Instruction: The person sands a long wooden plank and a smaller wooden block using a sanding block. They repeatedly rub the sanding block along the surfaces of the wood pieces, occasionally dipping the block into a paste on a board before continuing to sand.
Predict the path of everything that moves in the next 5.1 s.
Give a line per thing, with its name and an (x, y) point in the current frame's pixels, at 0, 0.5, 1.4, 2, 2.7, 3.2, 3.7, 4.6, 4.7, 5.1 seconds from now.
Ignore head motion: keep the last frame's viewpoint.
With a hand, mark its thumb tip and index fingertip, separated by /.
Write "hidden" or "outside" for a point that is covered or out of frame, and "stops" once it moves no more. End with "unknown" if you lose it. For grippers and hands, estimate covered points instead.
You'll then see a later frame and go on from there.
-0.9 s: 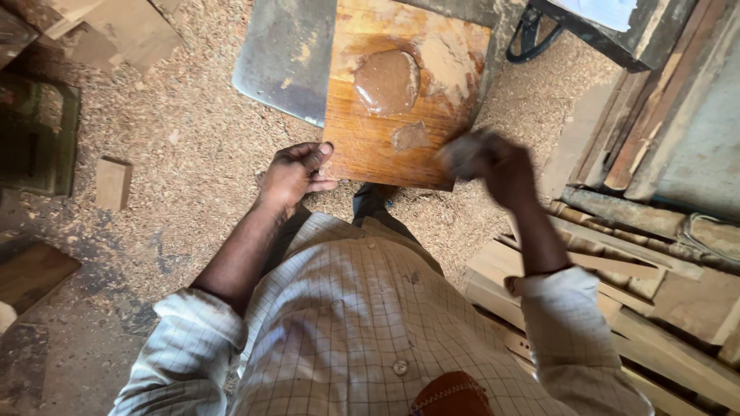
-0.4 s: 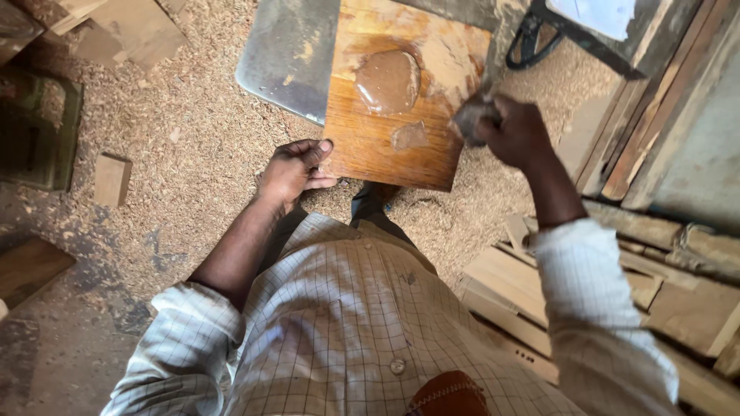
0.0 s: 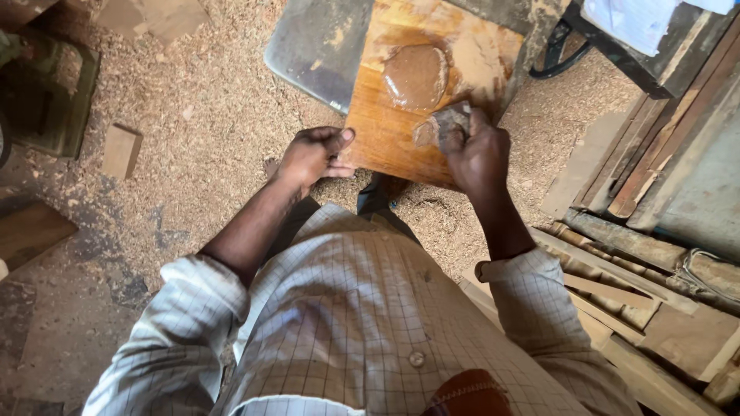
small flat metal scraper with paste: (452, 122) (455, 130) (426, 156) (434, 139) (457, 133) (474, 154) (394, 151) (141, 247) (74, 312) outside
left hand: (347, 132)/(347, 134) (350, 133)/(349, 134) (349, 131)/(349, 133) (347, 131)/(347, 132) (350, 131)/(350, 134) (348, 131)/(347, 130) (340, 130)/(343, 136) (155, 386)/(164, 378) outside outside
right hand: (459, 129)/(458, 129) (458, 149)/(451, 134) (446, 159)/(433, 153) (440, 149)/(434, 141) (464, 125)/(463, 120) (477, 146)/(473, 141) (401, 148)/(393, 143) (155, 249)/(120, 239) (104, 300)/(59, 322) outside

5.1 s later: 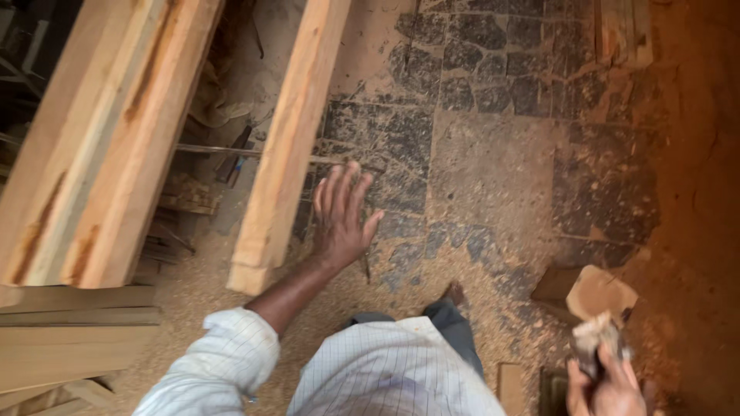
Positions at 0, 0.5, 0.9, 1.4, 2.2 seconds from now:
small flat metal scraper with paste: (598, 342) (645, 131) outside outside outside
left hand: (379, 213)/(367, 174) (437, 171)/(421, 148) (458, 38)/(442, 21) outside outside
right hand: (606, 345)/(602, 326) (658, 129)/(653, 119) outside outside outside

